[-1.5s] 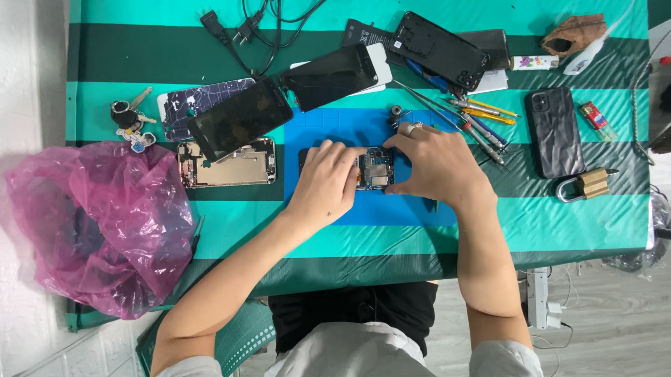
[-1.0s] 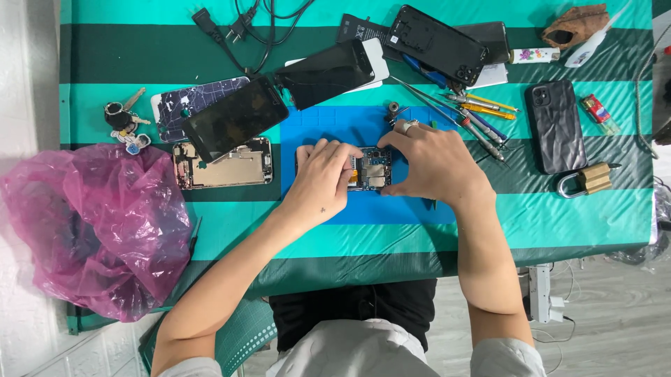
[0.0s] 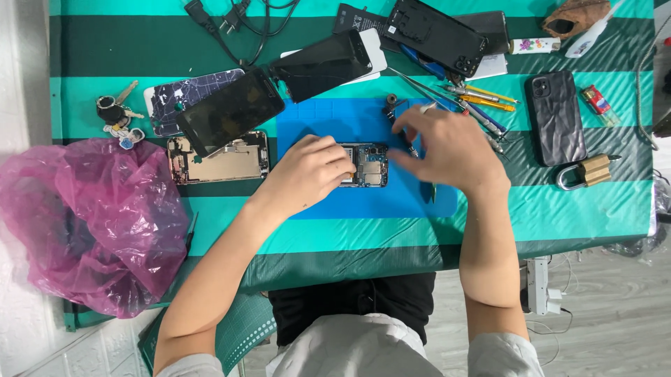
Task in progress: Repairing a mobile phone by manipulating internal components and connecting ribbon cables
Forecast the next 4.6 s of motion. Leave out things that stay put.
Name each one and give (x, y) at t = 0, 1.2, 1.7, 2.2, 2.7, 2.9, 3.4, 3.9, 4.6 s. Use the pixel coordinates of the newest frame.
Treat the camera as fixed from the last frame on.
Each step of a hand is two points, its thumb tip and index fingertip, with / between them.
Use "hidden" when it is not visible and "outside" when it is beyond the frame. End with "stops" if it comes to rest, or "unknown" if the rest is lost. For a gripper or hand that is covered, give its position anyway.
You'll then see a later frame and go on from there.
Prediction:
phone circuit board: (372, 165) (372, 165) (372, 165) (372, 165) (372, 165) (372, 165) (372, 165) (372, 165) (352, 138)
left hand: (349, 173)/(351, 172) (333, 184)/(326, 172) (328, 175)/(321, 177) (347, 183)/(343, 183) (345, 179)/(340, 181) (344, 177)/(341, 181) (347, 173)/(343, 178) (347, 185)/(348, 147) (351, 173)/(332, 116)
right hand: (392, 157)/(395, 129) (396, 147)/(391, 129) (398, 150)/(393, 133) (396, 146)/(393, 128) (384, 175)/(384, 137) (384, 189)/(384, 140) (376, 189)/(389, 138) (385, 179)/(378, 130) (378, 141)/(363, 103)

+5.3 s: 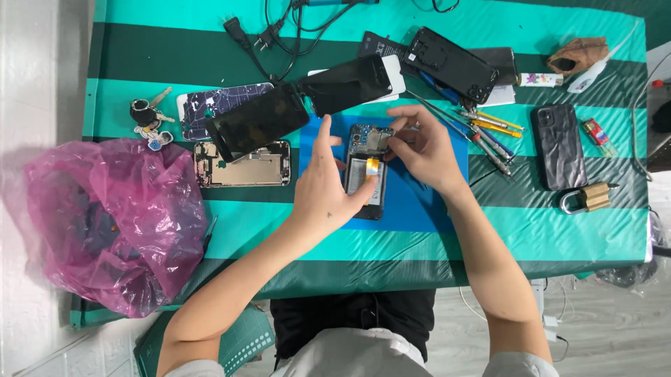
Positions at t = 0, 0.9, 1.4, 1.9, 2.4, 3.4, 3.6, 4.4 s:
left hand: (373, 181)/(326, 118) (371, 146)/(369, 131) (376, 146)/(369, 133) (376, 149)/(369, 137) (374, 145)/(366, 132) (379, 150)/(372, 140) (379, 152)/(367, 142) (374, 148)/(369, 136)
right hand: (393, 139)/(389, 108) (392, 156)/(400, 147) (392, 154)/(390, 156) (389, 154)/(390, 155) (391, 162)/(392, 156) (399, 162)/(406, 132) (395, 162)/(402, 137) (407, 150)/(401, 137)

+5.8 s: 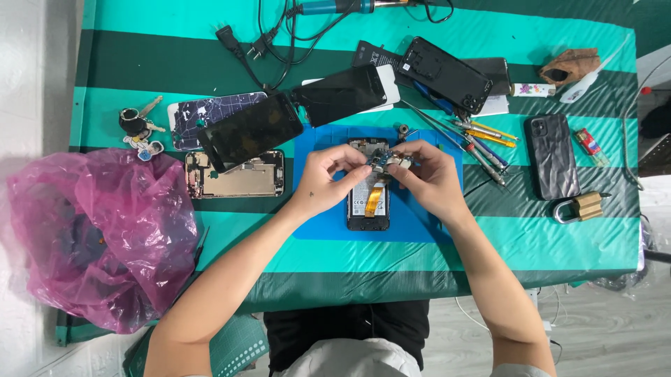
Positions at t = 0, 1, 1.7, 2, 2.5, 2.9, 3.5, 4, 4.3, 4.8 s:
small camera module: hidden hidden hidden hidden (370, 164) (369, 164) (368, 164) (373, 166) (352, 158) (340, 142)
left hand: (368, 168)/(369, 164) (373, 170)/(379, 161) (379, 171)/(369, 167) (375, 166)/(368, 165) (377, 170)/(370, 168) (376, 169)/(370, 166) (375, 168)/(367, 165) (377, 169)/(368, 168) (353, 155)/(351, 157) (339, 139)/(334, 140)
right hand: (390, 167)/(391, 153) (385, 169)/(392, 142) (375, 181)/(379, 159) (380, 175)/(384, 155) (381, 166)/(384, 153) (382, 166)/(388, 150) (379, 165)/(383, 157) (386, 165)/(394, 155) stops

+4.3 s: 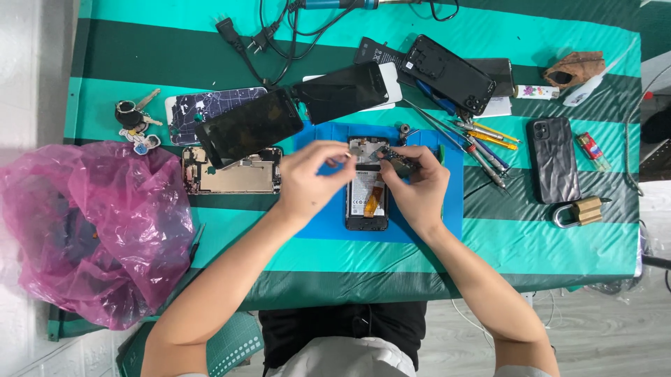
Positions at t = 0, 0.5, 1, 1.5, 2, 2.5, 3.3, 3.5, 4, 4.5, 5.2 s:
phone circuit board: (399, 159) (401, 157) (400, 158) (400, 158) (400, 158) (390, 159) (386, 165) (382, 169) (381, 174) stops
small camera module: (350, 156) (338, 139) (326, 141) (324, 142) (325, 136) stops
left hand: (352, 153)/(349, 155) (338, 137)/(332, 137) (327, 138)/(326, 136) (326, 143)/(329, 132) (320, 137)/(329, 126) (364, 167)/(372, 156) (364, 164)/(374, 155) (361, 167)/(377, 164) (371, 175)/(379, 170) (371, 176)/(380, 176) (372, 178)/(374, 179)
right hand: (384, 161)/(392, 148) (387, 162)/(395, 149) (387, 161)/(394, 151) (387, 162)/(395, 151) (387, 161)/(394, 149) (381, 158)/(384, 145) (376, 167)/(382, 150) (381, 165)/(380, 154) (380, 172)/(375, 160) (376, 176)/(373, 166) (377, 177)/(374, 168)

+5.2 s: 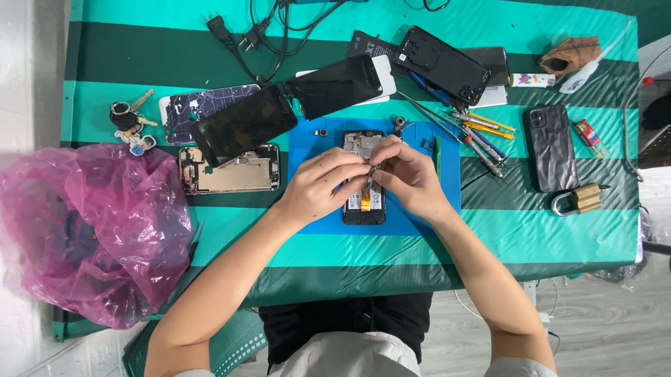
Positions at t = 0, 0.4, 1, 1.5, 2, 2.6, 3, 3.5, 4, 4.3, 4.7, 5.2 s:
tiny black camera module: hidden (366, 163) (369, 172) (356, 165) (308, 126) (310, 132) stops
left hand: (369, 173)/(371, 173) (364, 172)/(367, 172) (366, 176)/(372, 176) (353, 165)/(357, 164) (312, 120)/(305, 119) (313, 130)/(308, 128) (311, 136)/(305, 134) (375, 178)/(368, 159) (372, 171)/(367, 165) (365, 170)/(368, 170) (365, 168)/(367, 175) (372, 173)/(371, 170)
right hand: (374, 172)/(370, 163) (372, 173)/(374, 148) (372, 179)/(370, 143) (380, 169)/(380, 126) (384, 167)/(385, 130) (383, 170)/(384, 133) (382, 167)/(384, 130) (377, 169)/(390, 133) (384, 159)/(386, 148) (384, 164)/(392, 153) (382, 165)/(385, 158) (382, 165)/(383, 162)

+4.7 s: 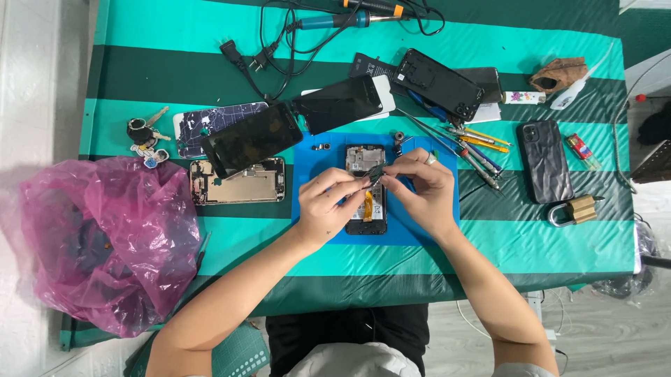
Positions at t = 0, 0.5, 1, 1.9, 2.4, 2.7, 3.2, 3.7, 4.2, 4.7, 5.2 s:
phone circuit board: (371, 176) (368, 179) (367, 178) (363, 180) (365, 175) (364, 175) (364, 176) (365, 177) (365, 174) (364, 172) (374, 191)
left hand: (365, 179)/(368, 186) (373, 184)/(372, 181) (377, 191)/(368, 198) (375, 196)/(371, 190) (380, 194)/(372, 183) (375, 192)/(371, 181) (373, 194)/(371, 182) (379, 195)/(373, 184) (375, 197)/(371, 184) (369, 184)/(366, 179) (382, 222)/(384, 203)
right hand: (382, 176)/(385, 170) (382, 177)/(383, 175) (381, 181)/(381, 181) (383, 183)/(382, 178) (380, 183)/(379, 176) (377, 182)/(375, 173) (372, 182)/(376, 176) (375, 183)/(378, 180) (377, 184)/(379, 179) (377, 180)/(382, 178) (374, 140)/(377, 132)

